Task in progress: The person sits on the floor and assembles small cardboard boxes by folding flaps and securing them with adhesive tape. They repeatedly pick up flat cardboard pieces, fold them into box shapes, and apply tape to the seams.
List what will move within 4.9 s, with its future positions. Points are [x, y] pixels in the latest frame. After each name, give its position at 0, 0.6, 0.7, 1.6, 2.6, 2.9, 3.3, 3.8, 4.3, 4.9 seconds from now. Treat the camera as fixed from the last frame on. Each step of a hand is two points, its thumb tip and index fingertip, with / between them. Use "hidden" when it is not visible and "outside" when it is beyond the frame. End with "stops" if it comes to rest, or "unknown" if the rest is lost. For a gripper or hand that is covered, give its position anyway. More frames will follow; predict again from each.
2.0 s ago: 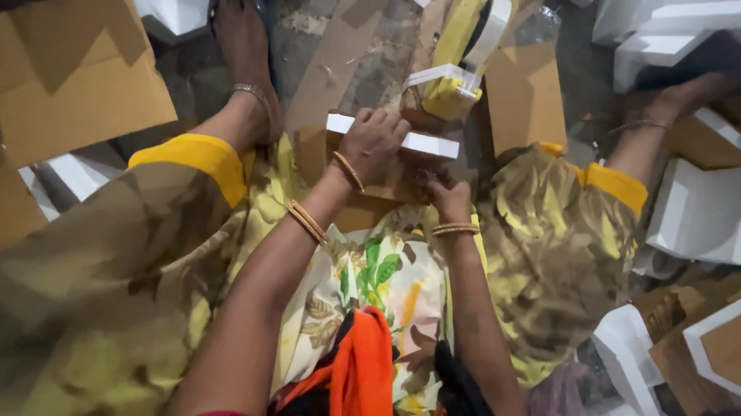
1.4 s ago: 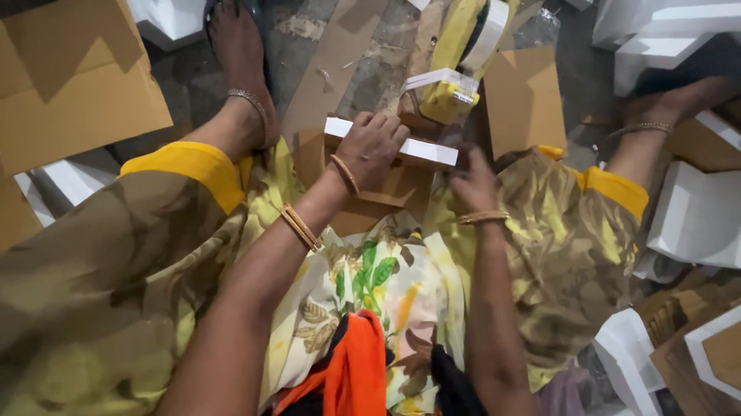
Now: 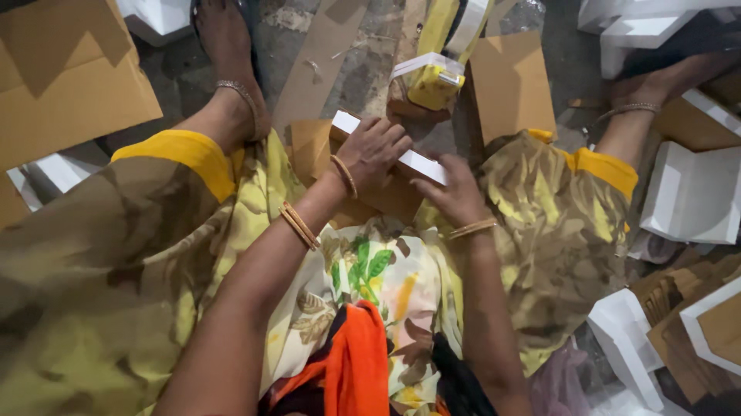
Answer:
white foam corner piece with taped cardboard: [388, 171] [418, 173] [421, 172] [444, 171] [437, 167] [429, 193] [429, 195] [429, 191] [422, 189] [368, 147]
left hand: [393, 168]/[404, 148] [386, 156]/[395, 128] [388, 154]/[395, 128] [405, 146]/[417, 119] [396, 146]/[408, 110] [384, 173]/[404, 147] [382, 177]/[393, 149] [386, 178]/[387, 151] [389, 174]/[391, 139] [401, 137]/[410, 113]
right hand: [430, 185]/[440, 159] [499, 146]/[493, 121] [498, 91]/[490, 84] [406, 170]/[404, 161] [432, 101]/[471, 61] [424, 139]/[444, 110] [410, 143]/[410, 138] [412, 154]/[409, 138] [427, 181]/[425, 151] [391, 202]/[386, 191]

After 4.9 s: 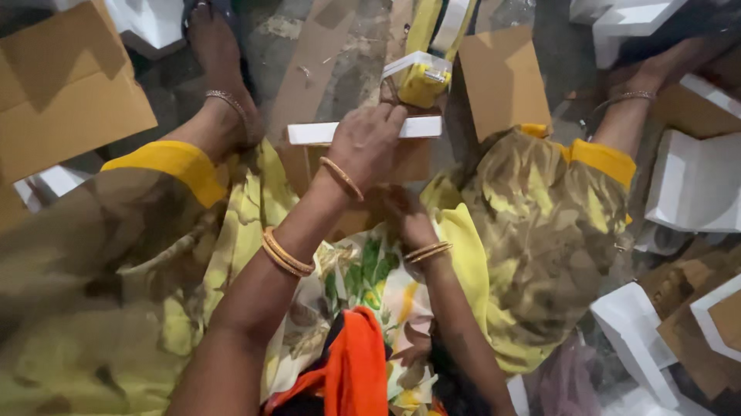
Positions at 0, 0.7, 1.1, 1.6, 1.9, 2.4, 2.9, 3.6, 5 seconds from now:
white foam corner piece with taped cardboard: [361, 150] [364, 153] [376, 147] [380, 148] [380, 147] [371, 145] [375, 175] [411, 172] [444, 159]
left hand: [393, 140]/[401, 114] [387, 144]/[398, 118] [402, 132]/[408, 118] [412, 156]/[410, 116] [402, 143]/[411, 117] [405, 136]/[413, 124] [402, 167]/[409, 157] [382, 151]/[388, 131] [416, 146]/[402, 123]
right hand: [388, 205]/[383, 194] [454, 72]/[451, 75] [418, 160]/[418, 156] [435, 156]/[447, 154] [439, 165]/[450, 128] [427, 111]/[450, 66] [437, 167]/[430, 150] [477, 182]/[472, 150] [404, 164]/[403, 157]

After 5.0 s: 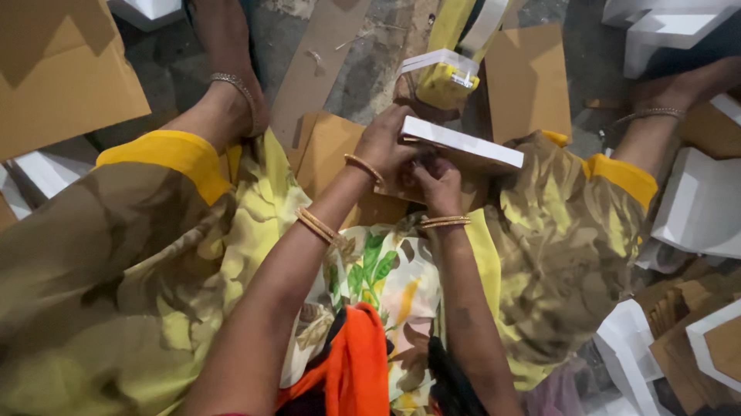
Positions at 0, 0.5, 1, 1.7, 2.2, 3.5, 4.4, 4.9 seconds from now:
white foam corner piece with taped cardboard: [454, 162] [443, 165] [435, 184] [439, 187] [429, 183] [565, 109] hidden hidden
left hand: [426, 147]/[413, 122] [394, 150]/[408, 108] [400, 166]/[403, 146] [396, 167]/[405, 148] [393, 166]/[392, 145] [371, 170]/[361, 136] [383, 184]/[367, 135] [375, 157]/[367, 122]
right hand: [413, 164]/[411, 156] [448, 106]/[478, 65] [436, 136]/[478, 87] [425, 149]/[426, 128] [439, 180]/[452, 148] [527, 150]/[540, 145] outside outside

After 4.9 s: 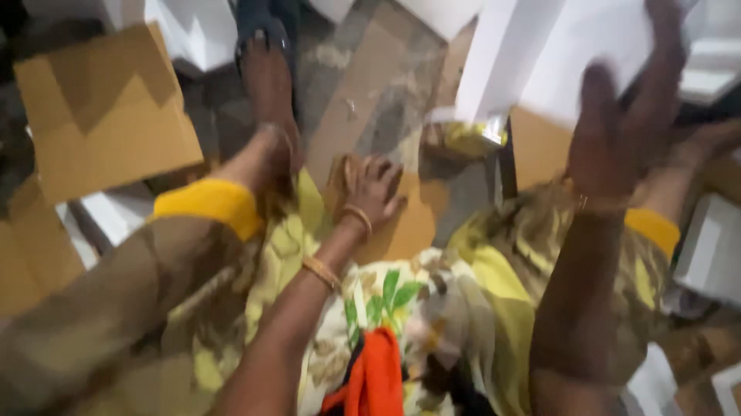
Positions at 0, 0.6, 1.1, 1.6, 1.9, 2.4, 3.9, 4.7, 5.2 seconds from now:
white foam corner piece: [556, 58] [389, 303] [368, 311] [371, 325] [377, 311] [402, 282] [419, 250] [437, 231] [434, 233]
large creased brown cardboard sheet: [396, 217] [396, 217] [396, 228] [394, 175] [390, 188] [415, 198] [444, 208] [417, 267] [415, 270]
left hand: [403, 204]/[396, 170] [377, 197]/[381, 181] [384, 231]/[387, 184] [358, 164]/[350, 141] [349, 178]/[328, 172] [361, 210]/[357, 202] [414, 230]/[428, 206] [432, 223]/[444, 193] [437, 224]/[437, 205]
right hand: [585, 84]/[639, 41] [439, 318]/[441, 283] [409, 307]/[391, 268] [415, 315]/[398, 282] [419, 307]/[411, 270] [448, 289]/[445, 249] [455, 248]/[487, 227] [476, 222]/[493, 199] [507, 182]/[529, 162]

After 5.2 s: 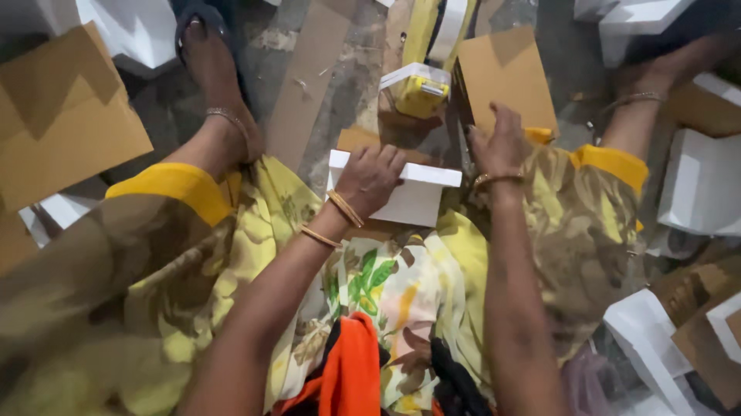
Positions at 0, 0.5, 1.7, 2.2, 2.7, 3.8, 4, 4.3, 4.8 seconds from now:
white foam corner piece: [399, 188] [401, 187] [362, 208] [424, 172] [420, 177] [395, 161] [402, 162] [398, 156] [390, 148]
large creased brown cardboard sheet: [388, 229] [391, 225] hidden hidden hidden [394, 146] [401, 147] hidden hidden
small creased brown cardboard sheet: [506, 81] [511, 91] [415, 200] [405, 241] [379, 212] [384, 194] [390, 195] [388, 189] [391, 183]
left hand: [402, 179]/[398, 160] [404, 181]/[401, 163] [407, 169]/[399, 166] [406, 185]/[410, 168] [409, 191]/[410, 165] [353, 183]/[338, 121] [363, 180]/[346, 141] [346, 165]/[345, 143] [380, 151]/[383, 135]
right hand: [470, 131]/[489, 107] [512, 127]/[520, 99] [422, 261]/[427, 224] [436, 269]/[420, 253] [402, 245]/[407, 212] [440, 182]/[449, 154] [439, 188]/[447, 157] [434, 179]/[460, 152] [421, 170]/[428, 156]

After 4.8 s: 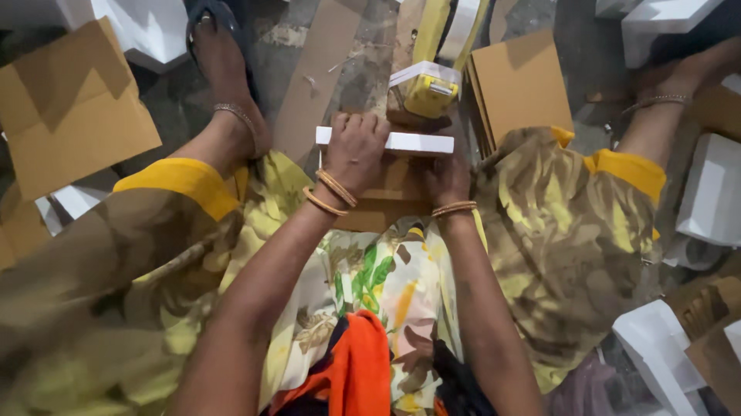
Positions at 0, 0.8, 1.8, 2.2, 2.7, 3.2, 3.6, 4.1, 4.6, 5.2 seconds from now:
white foam corner piece: [391, 142] [386, 146] [392, 134] [391, 135] [385, 135] [387, 145] [400, 161] [394, 158] [432, 168] [449, 159]
small creased brown cardboard sheet: [391, 177] [386, 183] [391, 177] [390, 180] [390, 176] [388, 183] [394, 197] [391, 199] [419, 199] [445, 189]
left hand: [381, 145]/[384, 128] [393, 148]/[393, 139] [397, 146]/[397, 130] [402, 159]/[400, 131] [397, 143]/[400, 128] [401, 149]/[402, 139] [407, 167]/[412, 159] [399, 171]/[412, 157] [386, 160]/[390, 153] [402, 150]/[405, 139]
right hand: [423, 165]/[430, 151] [492, 113]/[487, 105] [435, 159]/[439, 164] [442, 167]/[454, 139] [445, 118]/[470, 78] [440, 125]/[462, 87] [447, 166]/[441, 147] [444, 194]/[446, 168] [497, 125]/[491, 110] [409, 185]/[410, 177]

